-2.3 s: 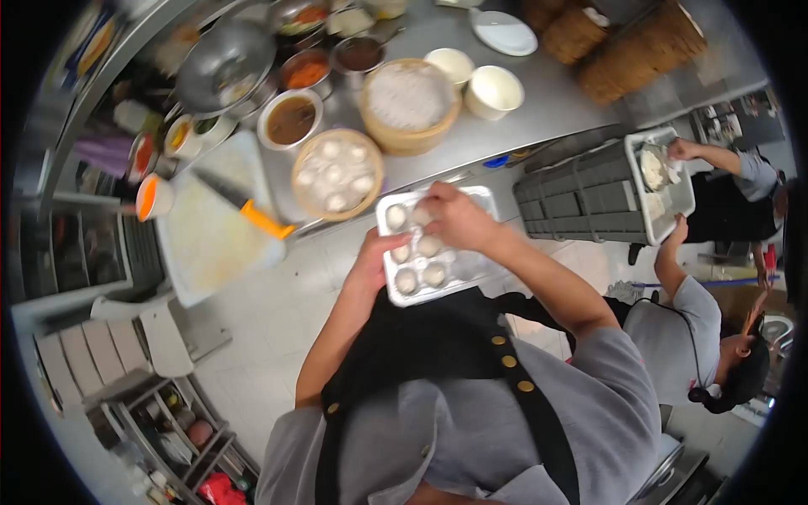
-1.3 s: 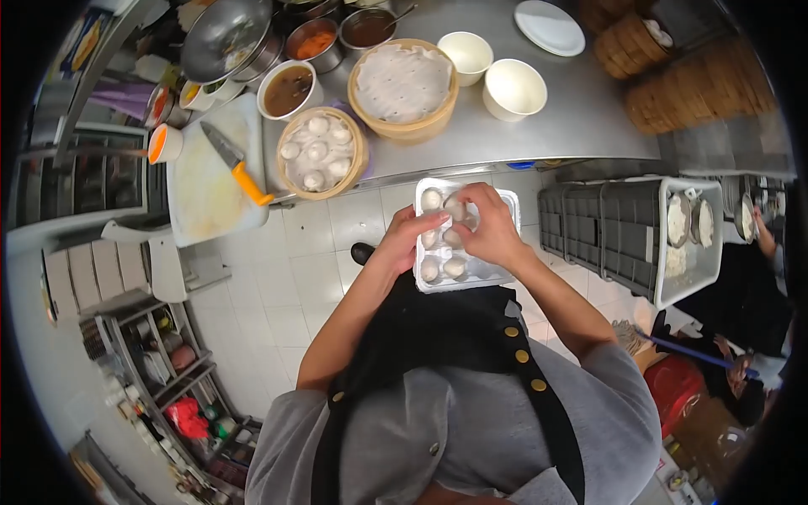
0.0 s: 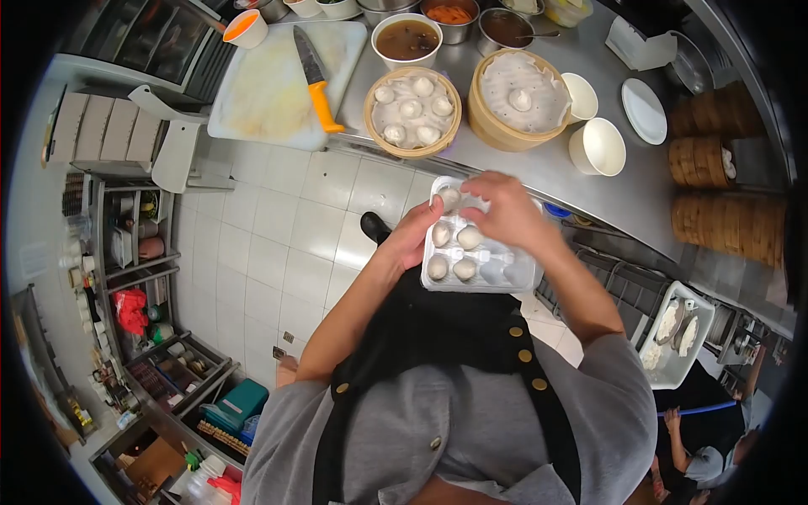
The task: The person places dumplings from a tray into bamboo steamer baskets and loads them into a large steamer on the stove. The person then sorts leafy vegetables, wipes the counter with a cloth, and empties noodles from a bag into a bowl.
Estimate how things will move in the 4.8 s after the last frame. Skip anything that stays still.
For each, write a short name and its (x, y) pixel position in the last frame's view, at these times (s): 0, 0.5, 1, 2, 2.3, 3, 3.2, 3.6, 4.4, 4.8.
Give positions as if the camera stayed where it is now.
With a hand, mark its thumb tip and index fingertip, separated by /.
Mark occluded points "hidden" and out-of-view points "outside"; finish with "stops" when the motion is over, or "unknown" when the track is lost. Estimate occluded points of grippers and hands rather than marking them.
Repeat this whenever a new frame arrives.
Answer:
white plastic dumpling tray: (480, 237) (488, 243) (485, 244) (475, 234) (484, 234) (478, 233) (477, 233) (473, 227) (484, 203) (479, 229)
white dumpling: (448, 198) (458, 203) (453, 207) (507, 69) stops
white dumpling: (470, 237) hidden hidden (458, 235) (469, 235) (545, 91) (542, 83) (540, 77) stops
white dumpling: (441, 235) (451, 236) (449, 238) (430, 234) (441, 232) (438, 234) (436, 235) (435, 232) (510, 153) (548, 111)
left hand: (438, 194)/(463, 201) (449, 198)/(469, 205) (446, 200)/(468, 206) (443, 215)/(450, 206) (455, 214)/(459, 206) (451, 215)/(455, 208) (448, 216)/(452, 209) (441, 206)/(447, 207) (443, 210)/(437, 210) (435, 208)/(440, 207)
right hand: (467, 211)/(467, 192) (469, 211)/(469, 203) (461, 213)/(462, 210) (495, 200)/(491, 185) (483, 249)/(479, 230) (545, 100)/(548, 79) (543, 87)/(541, 69) (489, 164)/(491, 152) (436, 232)/(431, 225) (548, 116)/(546, 110)

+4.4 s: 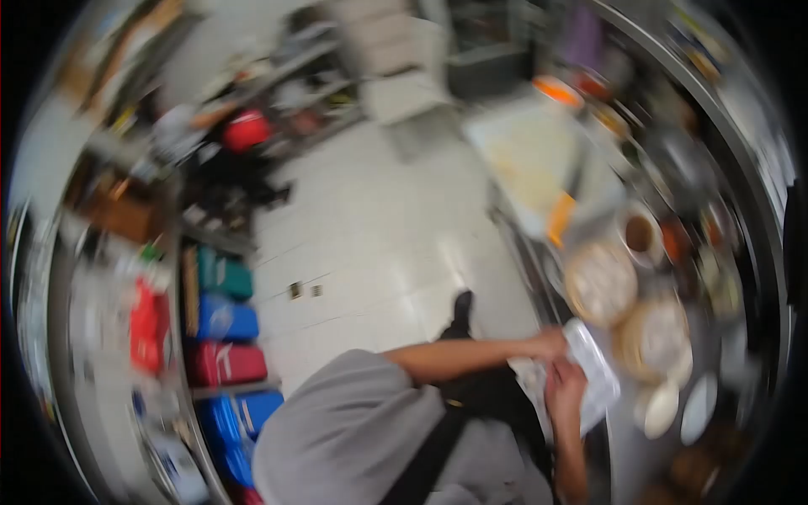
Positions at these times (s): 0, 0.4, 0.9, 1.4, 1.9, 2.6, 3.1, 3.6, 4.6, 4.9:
white plastic dumpling tray: (581, 376) (576, 388) (578, 383) (583, 391) (594, 377) (580, 379) (588, 384) (584, 377) (478, 165) (533, 138)
white dumpling: (628, 364) (666, 360) stops
white dumpling: (531, 397) (531, 396) (534, 398) (542, 401) (564, 391) (650, 326) stops
white dumpling: (518, 380) (517, 379) (521, 382) (524, 383) (539, 377) (526, 378) (536, 381) (580, 364) (645, 350) (645, 350)
left hand: (557, 356)/(552, 353) (560, 352)/(557, 352) (549, 370)/(565, 362) (548, 371)/(568, 365) (560, 362)/(576, 361) (554, 361)/(567, 350) (558, 355)/(565, 355) (553, 353)/(560, 353) (447, 193)/(450, 186) (518, 151)/(518, 158)
right hand: (552, 366)/(554, 360) (664, 363)/(666, 359) (582, 399)/(583, 392) (551, 414)/(554, 408) (580, 404)/(583, 400) (649, 334)/(656, 327) (541, 387)/(545, 383) (594, 373)/(597, 367) (617, 335)/(623, 331) (609, 312)/(610, 318)

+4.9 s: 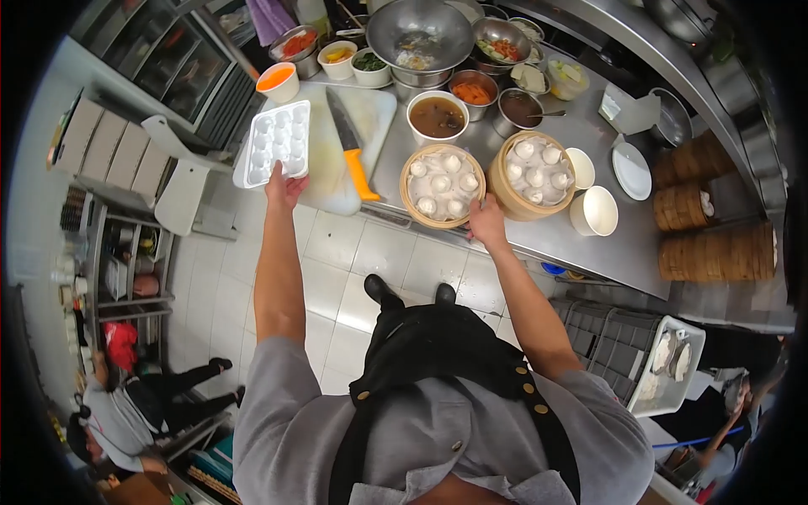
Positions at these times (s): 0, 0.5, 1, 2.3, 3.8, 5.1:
white plastic dumpling tray: (276, 144) (283, 143) (283, 143) (283, 143) (285, 145) (238, 43)
bamboo steamer basket of dumplings: (442, 186) (492, 166) (554, 163) (546, 156) (207, 283) (181, 80)
paper-lined bamboo steamer basket: (532, 174) (532, 174) (532, 174) (525, 196) hidden (204, 67)
left hand: (279, 162)/(286, 165) (390, 217)/(392, 210) (488, 154)/(485, 138) (498, 132)/(512, 142) (186, 283)/(199, 269) (174, 74)/(185, 72)
right hand: (473, 201)/(479, 201) (538, 190)/(537, 193) (583, 182)/(579, 193) (586, 176)/(565, 168) (299, 174)/(308, 171) (240, 35)/(242, 40)

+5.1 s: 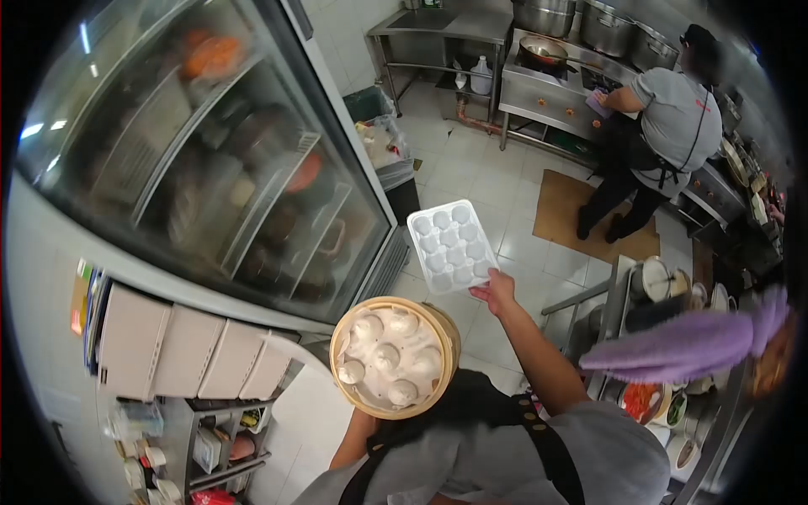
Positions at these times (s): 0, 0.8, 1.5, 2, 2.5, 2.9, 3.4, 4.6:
white plastic dumpling tray: (452, 246) (397, 108) (368, 113) (368, 113) hidden hidden hidden hidden
bamboo steamer basket of dumplings: (393, 357) (418, 145) (399, 91) (455, 23) (500, 25) (500, 31) (500, 9) outside
paper-lined bamboo steamer basket: (448, 347) (440, 106) (388, 70) (448, 38) (490, 21) hidden hidden (500, 12)
domed steel steamer lid: hidden (566, 12) (566, 12) (566, 12) (566, 12) (566, 12) (566, 12) outside
left hand: (370, 338)/(388, 330) (394, 148)/(405, 149) (373, 97)/(381, 100) (437, 26)/(446, 29) (489, 24)/(497, 29) (488, 35)/(489, 39) outside outside
right hand: (489, 266)/(483, 268) (403, 84)/(402, 86) (373, 81)/(375, 89) (478, 18)/(467, 24) (518, 25)/(510, 28) (519, 28)/(513, 31) (511, 15)/(517, 20) outside

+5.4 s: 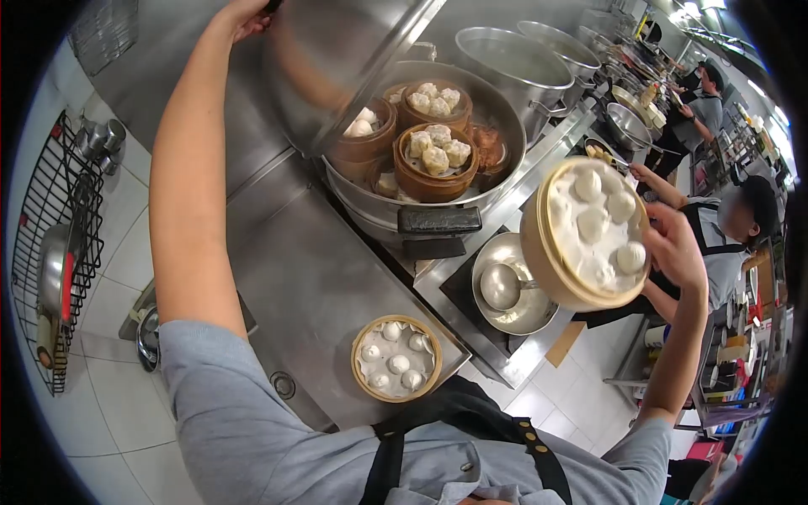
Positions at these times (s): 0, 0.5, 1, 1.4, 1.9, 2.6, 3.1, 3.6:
bamboo steamer basket of dumplings: (588, 232) (494, 305) (402, 360) (391, 365) (343, 314) (256, 230) hidden hidden
paper-lined bamboo steamer basket: (396, 359) (396, 359) (379, 357) (366, 356) (352, 355) (288, 258) hidden hidden
domed steel steamer lid: (343, 61) (383, 91) (429, 130) (429, 130) (429, 130) (429, 130) hidden hidden

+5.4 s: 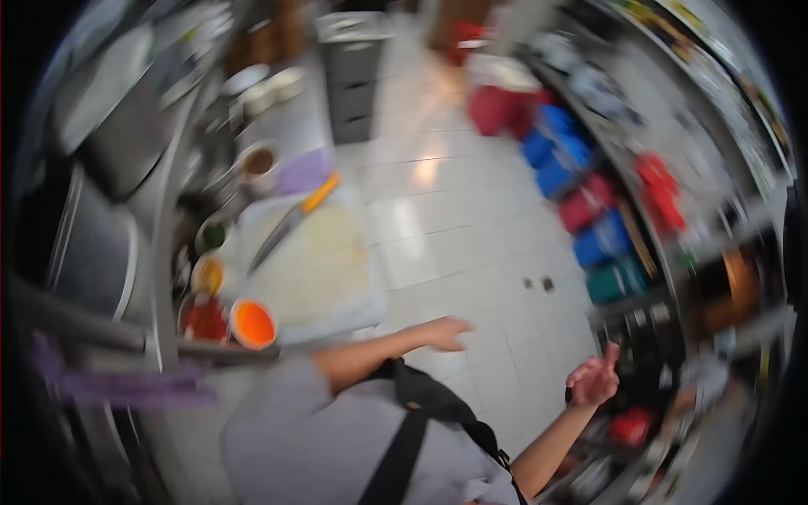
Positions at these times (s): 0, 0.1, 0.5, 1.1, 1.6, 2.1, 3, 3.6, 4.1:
purple cloth: (303, 172) (303, 172) (303, 172) (303, 172) (301, 171) (303, 174) (302, 136) (303, 141) (308, 142)
left hand: (463, 350)/(471, 329) (498, 320)/(505, 300) (439, 205)/(430, 198) (119, 26)/(85, 59) outside (123, 42)/(104, 68) outside/(124, 9) (306, 146)/(293, 147) (331, 126)/(317, 123)
right hand: (612, 379)/(608, 345) (538, 367)/(544, 348) (504, 271)/(501, 260) (358, 137)/(340, 131) (311, 156)/(303, 157) (316, 174)/(303, 178) (314, 144)/(300, 143) (302, 69)/(289, 73) (340, 114)/(332, 121)

